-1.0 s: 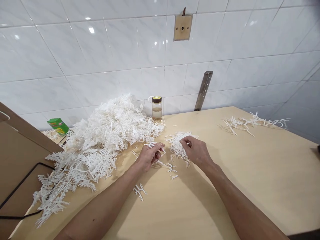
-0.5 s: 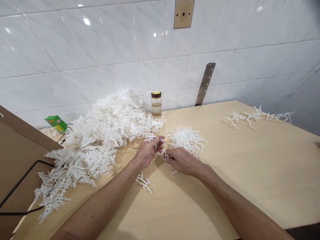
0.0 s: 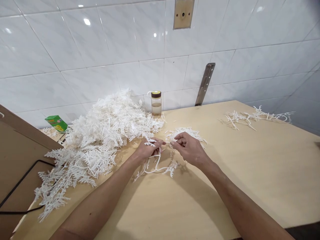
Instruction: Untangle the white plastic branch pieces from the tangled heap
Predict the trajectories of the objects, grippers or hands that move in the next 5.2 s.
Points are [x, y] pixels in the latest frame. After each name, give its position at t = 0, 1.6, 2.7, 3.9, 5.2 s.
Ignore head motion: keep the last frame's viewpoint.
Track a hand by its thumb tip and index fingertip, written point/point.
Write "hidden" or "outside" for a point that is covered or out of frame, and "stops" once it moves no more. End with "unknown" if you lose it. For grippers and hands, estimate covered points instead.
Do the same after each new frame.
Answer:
bare white plastic branch stem: [156, 165] [165, 156] [219, 114] stops
left hand: [165, 142]/[165, 145] [157, 131]/[160, 136] [156, 141]/[159, 141] [128, 114]/[121, 104] [164, 162]/[177, 157]
right hand: [172, 144]/[175, 144] [164, 152]/[164, 158] [197, 132]/[201, 125] [185, 138]/[183, 134] [175, 139]/[170, 141]

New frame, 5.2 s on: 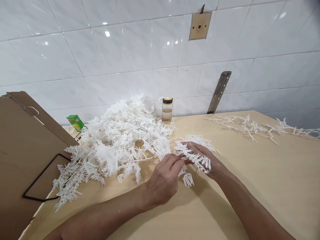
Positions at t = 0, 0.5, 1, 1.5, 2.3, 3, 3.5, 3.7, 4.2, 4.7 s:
leafy white plastic branch: [189, 159] [185, 167] [186, 172] [196, 165] [213, 150] [212, 163] [183, 178] [176, 174] [172, 172] [175, 170]
left hand: [175, 169]/[189, 165] [184, 202]/[189, 191] [145, 149]/[145, 151] [125, 138]/[125, 137] outside/[192, 211] [152, 158]/[155, 155] [183, 168]/[184, 149] [172, 158]/[173, 158] [168, 150]/[168, 155] [173, 147]/[173, 152]
right hand: [187, 147]/[180, 148] [182, 164]/[176, 160] [180, 161]/[179, 163] [194, 148]/[192, 150] [217, 136]/[213, 136] [211, 142]/[208, 142] [179, 149]/[173, 152] [178, 152]/[176, 154] [183, 151]/[181, 161] [185, 157]/[182, 158]

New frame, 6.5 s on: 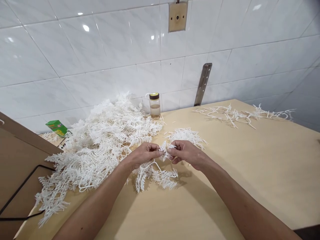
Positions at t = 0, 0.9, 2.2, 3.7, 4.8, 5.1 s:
left hand: [167, 153]/[160, 157] [166, 151]/[162, 151] [164, 148]/[154, 157] [163, 147]/[158, 155] stops
right hand: [167, 151]/[171, 155] [167, 157]/[167, 156] [170, 147]/[170, 150] [169, 148]/[167, 151] [172, 143]/[171, 143] [165, 152]/[165, 150]

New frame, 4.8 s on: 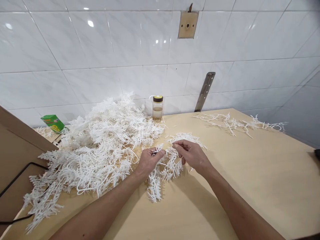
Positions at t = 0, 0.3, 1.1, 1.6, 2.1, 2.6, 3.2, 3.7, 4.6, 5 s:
right hand: [175, 147]/[174, 147] [168, 156]/[168, 154] [170, 152]/[168, 153] [172, 154]/[171, 156] [182, 144]/[183, 147] [171, 150]/[168, 150] [169, 154]/[167, 158] [173, 147]/[173, 147] [169, 154]/[168, 157] [176, 148]/[175, 151]

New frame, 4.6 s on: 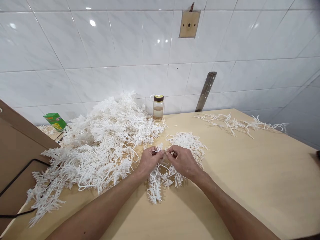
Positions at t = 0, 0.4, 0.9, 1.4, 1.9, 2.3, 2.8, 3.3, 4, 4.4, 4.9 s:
left hand: [167, 150]/[162, 156] [165, 147]/[162, 156] [164, 147]/[163, 155] [164, 148]/[163, 155] [167, 150]/[164, 156] [168, 151]/[165, 156] [168, 152]/[165, 157] [164, 146]/[161, 155] [167, 152]/[165, 153] [162, 146]/[162, 151] [161, 144]/[162, 149]
right hand: [169, 153]/[167, 156] [176, 147]/[175, 150] [170, 149]/[168, 150] [167, 152]/[166, 156] [167, 154]/[166, 157] [168, 156]/[167, 159] [167, 156]/[167, 160] [174, 146]/[177, 150] [175, 144]/[175, 145] [166, 156]/[165, 156] [168, 154]/[168, 157]

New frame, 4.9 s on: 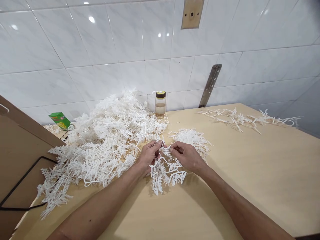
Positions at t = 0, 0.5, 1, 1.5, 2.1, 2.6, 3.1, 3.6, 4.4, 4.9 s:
left hand: [163, 141]/[165, 146] [168, 144]/[163, 149] [164, 141]/[160, 146] [162, 140]/[162, 144] [167, 146]/[168, 148] [170, 150]/[167, 146] [168, 149]/[169, 145] [164, 148]/[166, 147] stops
right hand: [171, 151]/[171, 153] [172, 148]/[173, 151] [173, 143]/[176, 149] [171, 147]/[173, 147] [173, 143]/[174, 145] [174, 142]/[175, 148] [173, 144]/[173, 149] [173, 146]/[171, 147] [184, 141]/[183, 141] [173, 143]/[174, 147]

